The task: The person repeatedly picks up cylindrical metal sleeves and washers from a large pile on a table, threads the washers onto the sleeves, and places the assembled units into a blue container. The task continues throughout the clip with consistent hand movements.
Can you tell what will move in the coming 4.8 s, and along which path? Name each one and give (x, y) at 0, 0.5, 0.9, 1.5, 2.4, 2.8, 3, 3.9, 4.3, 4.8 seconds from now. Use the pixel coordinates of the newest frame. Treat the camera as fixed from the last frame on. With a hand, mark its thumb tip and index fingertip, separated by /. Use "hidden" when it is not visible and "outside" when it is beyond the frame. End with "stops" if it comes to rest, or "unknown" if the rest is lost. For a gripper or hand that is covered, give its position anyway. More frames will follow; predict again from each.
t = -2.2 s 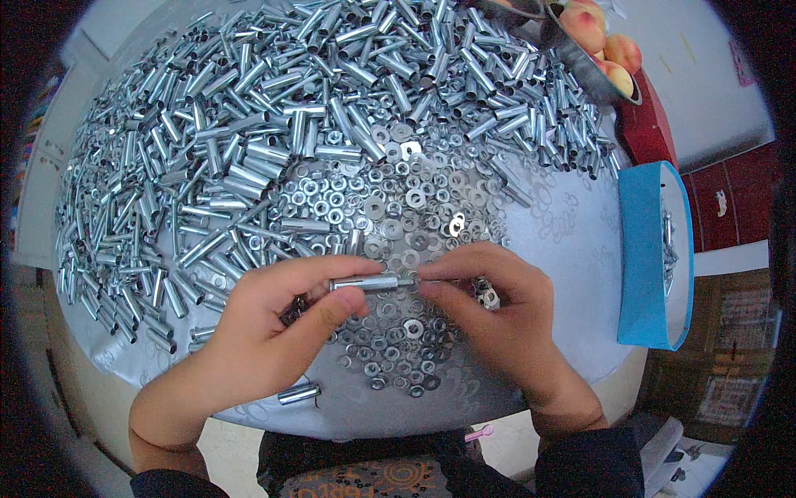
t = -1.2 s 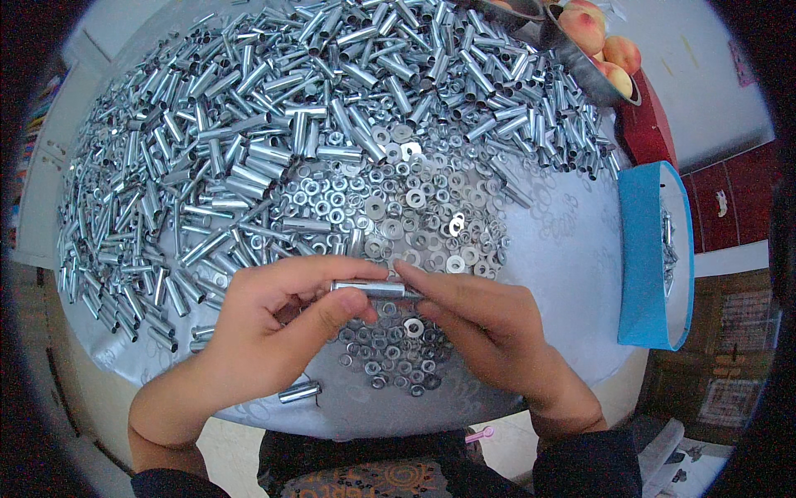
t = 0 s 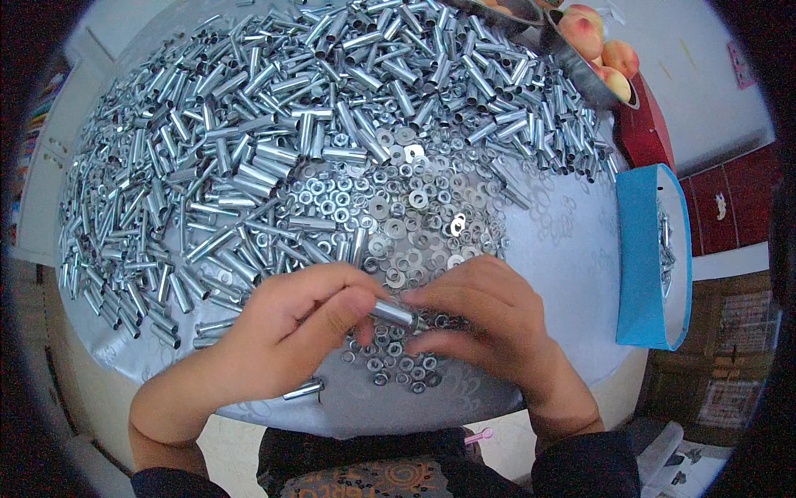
steel sleeve and bolt assembly: (388, 312) (363, 289) (371, 293) (375, 295) (404, 334) (386, 337) (367, 304) (375, 305) (385, 318) (382, 318)
steel hex nut: hidden hidden hidden hidden hidden hidden hidden (411, 313) (418, 335) (416, 328)
left hand: (361, 291)/(378, 298) (330, 249)/(359, 302) (343, 260)/(366, 305) (352, 274)/(368, 292) (379, 319)/(377, 351) (380, 284)/(370, 355) (358, 256)/(347, 325) (358, 262)/(360, 324) (368, 280)/(367, 328) (372, 280)/(365, 333)
right hand: (417, 337)/(416, 294) (423, 312)/(413, 290) (429, 314)/(423, 294) (426, 327)/(427, 305) (427, 362)/(434, 328) (419, 389)/(412, 344) (411, 364)/(405, 311) (423, 339)/(422, 322) (426, 346)/(422, 327) (412, 357)/(414, 324)

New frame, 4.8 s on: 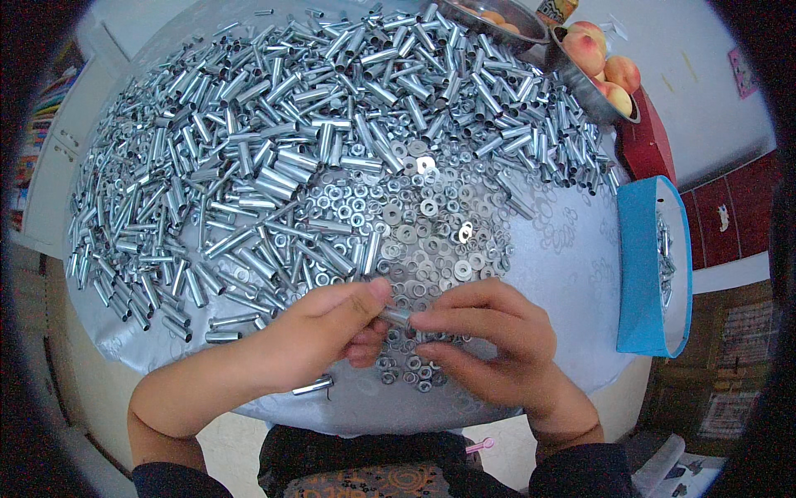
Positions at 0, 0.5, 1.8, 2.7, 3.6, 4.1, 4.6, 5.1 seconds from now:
steel sleeve and bolt assembly: (392, 316) (394, 310) (397, 318) (389, 305) (378, 291) (382, 292) stops
steel hex nut: (424, 326) (422, 321) (426, 333) (422, 317) hidden hidden (418, 299) (416, 300)
left hand: (384, 280)/(376, 330) (382, 276)/(379, 320) (384, 284)/(389, 328) (371, 266)/(372, 316) (359, 253)/(356, 310) (365, 257)/(364, 311) stops
right hand: (420, 353)/(423, 319) (446, 356)/(467, 318) outside/(384, 473) (467, 337)/(476, 282) (414, 326)/(415, 296) (414, 323)/(418, 290) (415, 326)/(425, 290) (410, 323)/(419, 285)

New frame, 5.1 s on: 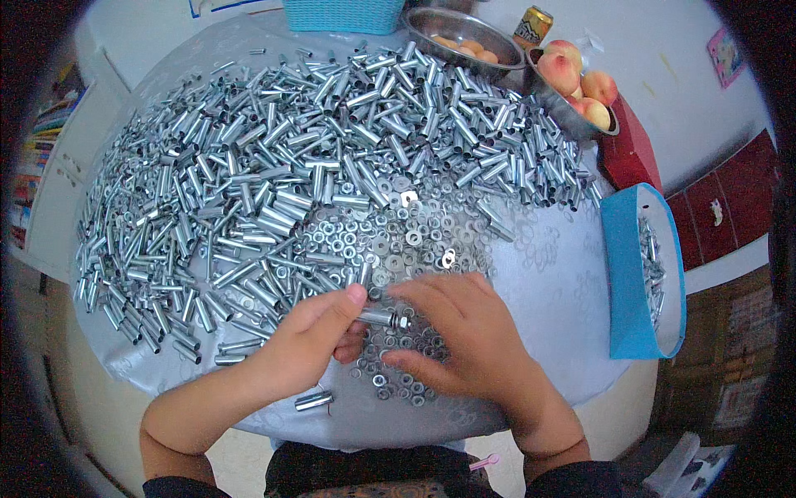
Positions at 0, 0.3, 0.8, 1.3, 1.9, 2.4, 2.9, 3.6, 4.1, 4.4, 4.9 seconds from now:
steel sleeve and bolt assembly: (376, 316) (375, 319) (375, 321) (377, 322) (376, 328) (383, 332) (376, 342) hidden hidden hidden hidden
steel hex nut: (404, 321) (405, 327) (404, 326) (403, 332) (401, 340) (408, 339) hidden hidden hidden hidden hidden
left hand: (355, 285)/(358, 333) (361, 293)/(363, 341) (357, 290)/(357, 335) (361, 298)/(360, 340) (360, 303)/(358, 342) (370, 316)/(363, 337) (379, 366)/(360, 329) (362, 341)/(355, 286) (317, 286)/(322, 276) (326, 290)/(319, 273) (281, 331)/(274, 310)
right hand: (400, 341)/(405, 307) (403, 347)/(406, 307) (401, 346)/(408, 323) (399, 345)/(405, 325) (390, 352)/(397, 328) (391, 355)/(412, 350) (408, 321)/(423, 377) (611, 205)/(586, 191) (415, 313)/(410, 301) (350, 413)/(335, 397) (347, 411)/(328, 394)

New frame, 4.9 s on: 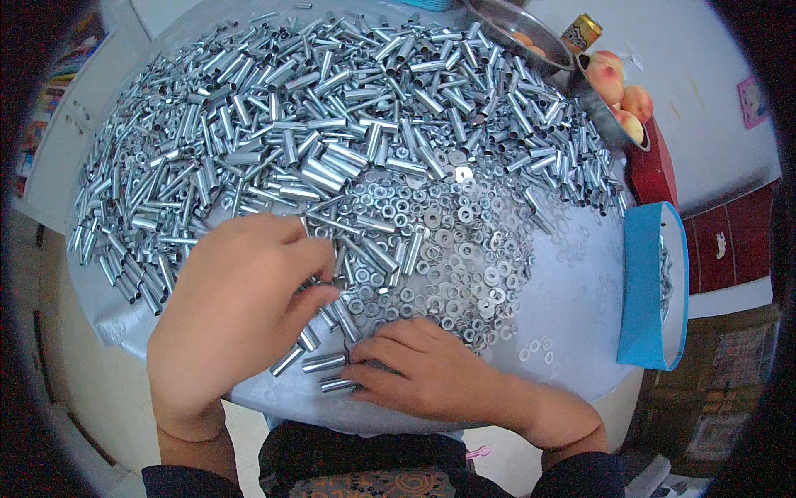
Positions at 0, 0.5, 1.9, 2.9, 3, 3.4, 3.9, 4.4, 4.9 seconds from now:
shiny cylindrical steel sleeve: (340, 383) (375, 363) (446, 315) (451, 282) (452, 280) (454, 264) (437, 247) stops
threaded steel bolt: hidden hidden (430, 284) (432, 268) (432, 267) (433, 261) (436, 247) stops
left hand: (318, 300)/(313, 276) (315, 316)/(325, 307) (417, 292)/(417, 240) (430, 324)/(440, 301) (431, 324)/(436, 304) (400, 261)/(396, 258) (387, 232)/(393, 239) (393, 238)/(403, 243) (395, 239)/(401, 244)
right hand: (372, 393)/(356, 373) (398, 380)/(387, 353) (433, 335)/(442, 301) (459, 335)/(456, 293) (461, 341)/(456, 299) (541, 293)/(568, 258) (475, 273)/(479, 248) (481, 267)/(481, 243) (484, 262)/(493, 236)

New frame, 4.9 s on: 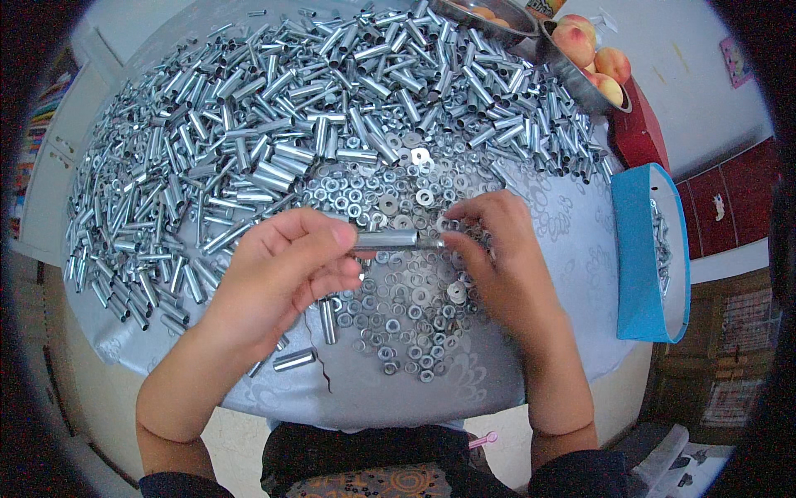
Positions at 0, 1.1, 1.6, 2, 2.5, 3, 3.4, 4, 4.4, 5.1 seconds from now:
shiny cylindrical steel sleeve: (386, 239) (385, 233) (384, 230) (385, 230) (388, 242) (396, 256) (391, 250) (400, 266) stops
threaded steel bolt: (388, 239) (387, 233) (387, 229) (387, 229) (391, 242) (399, 256) (393, 250) (400, 266) stops
flat steel washer: hidden (416, 230) (418, 222) (417, 222) (418, 237) (425, 254) (420, 249) (423, 257) (425, 262) (430, 265)
left hand: (339, 230)/(350, 235) (342, 234)/(360, 227) (339, 230)/(359, 225) (342, 231)/(360, 225) (349, 241)/(363, 236) (357, 249)/(367, 246) (352, 243)/(364, 240) (358, 251)/(369, 254) (356, 249)/(366, 249) (359, 252)/(370, 254)
right hand: (452, 244)/(458, 217) (446, 281)/(458, 237) (428, 278)/(430, 257) (426, 275)/(432, 262) (451, 257)/(460, 244) (457, 259)/(466, 239) (446, 273)/(452, 249) (444, 292)/(436, 271) (459, 287)/(448, 266) (455, 316)/(433, 300)

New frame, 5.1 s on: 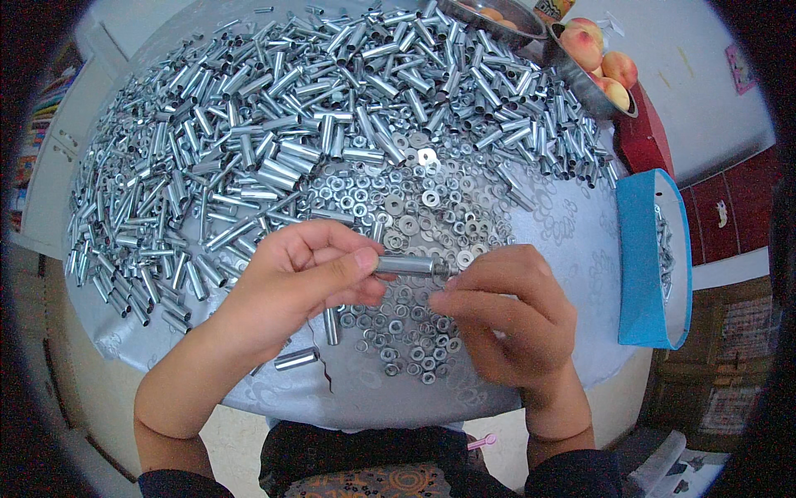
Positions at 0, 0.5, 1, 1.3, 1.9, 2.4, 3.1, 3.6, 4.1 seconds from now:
shiny cylindrical steel sleeve: (404, 265) (407, 271) (407, 280) (389, 253) (400, 263) (401, 267) (407, 268) stops
threaded steel bolt: (407, 265) (409, 271) (407, 280) (391, 253) (403, 263) (403, 267) (409, 268) stops
flat steel washer: (435, 266) (436, 273) (436, 286) (420, 252) (434, 265) (431, 270) (437, 270) (437, 275) (440, 276)
steel hex nut: hidden hidden hidden hidden (400, 330) (471, 273) (449, 266) (451, 277) (452, 277)
left hand: (365, 252)/(375, 254) (367, 256)/(379, 258) (366, 261)/(379, 261) (348, 242)/(364, 243) (357, 247)/(369, 249) (357, 250)/(366, 253) (368, 266)/(369, 257) stops
right hand: (460, 318)/(439, 302) (457, 294)/(464, 270) (442, 308)/(450, 279) (430, 324)/(427, 297) (410, 344)/(404, 323) (459, 296)/(479, 257) (444, 288)/(459, 255) (442, 300)/(459, 257) (434, 305)/(461, 242)

